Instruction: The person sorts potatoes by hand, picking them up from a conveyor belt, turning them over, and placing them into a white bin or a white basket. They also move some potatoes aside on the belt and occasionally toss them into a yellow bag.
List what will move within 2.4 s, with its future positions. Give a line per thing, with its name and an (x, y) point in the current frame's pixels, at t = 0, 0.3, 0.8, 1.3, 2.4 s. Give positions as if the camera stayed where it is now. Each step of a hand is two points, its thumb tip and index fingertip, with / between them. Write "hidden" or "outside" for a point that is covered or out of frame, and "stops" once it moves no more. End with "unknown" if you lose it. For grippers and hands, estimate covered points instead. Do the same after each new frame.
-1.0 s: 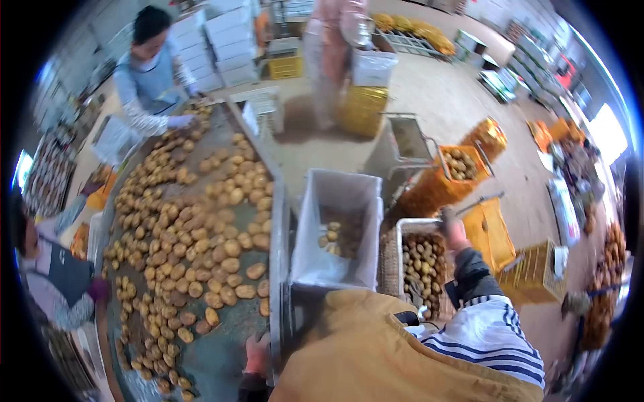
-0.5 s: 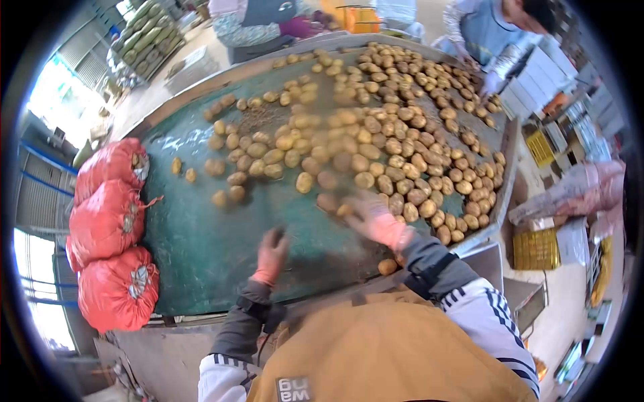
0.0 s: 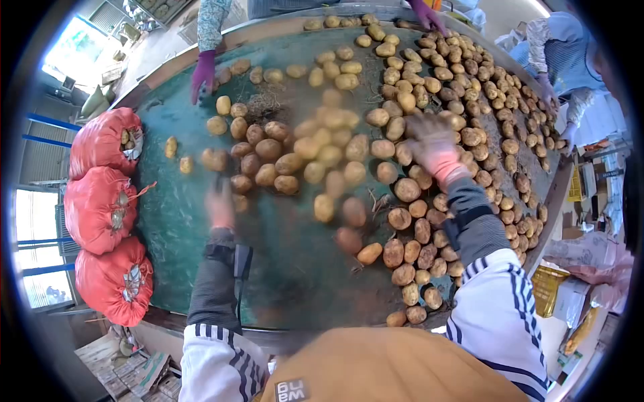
reddish oval potato: (348, 240) (348, 240) (350, 267) (343, 267) (343, 267)
small yellow potato: (186, 165) (186, 165) (186, 165) (186, 165) (225, 161)
long yellow potato: (171, 148) (171, 148) (171, 148) (171, 148) (243, 119)
left hand: (230, 178)/(222, 173) (256, 169)/(250, 161) (335, 255)/(338, 227) (187, 194)/(171, 197) (263, 139)/(260, 125)
right hand: (410, 143)/(412, 121) (436, 113)/(445, 101) (401, 162)/(402, 136) (448, 204)/(449, 182) (383, 202)/(373, 178)

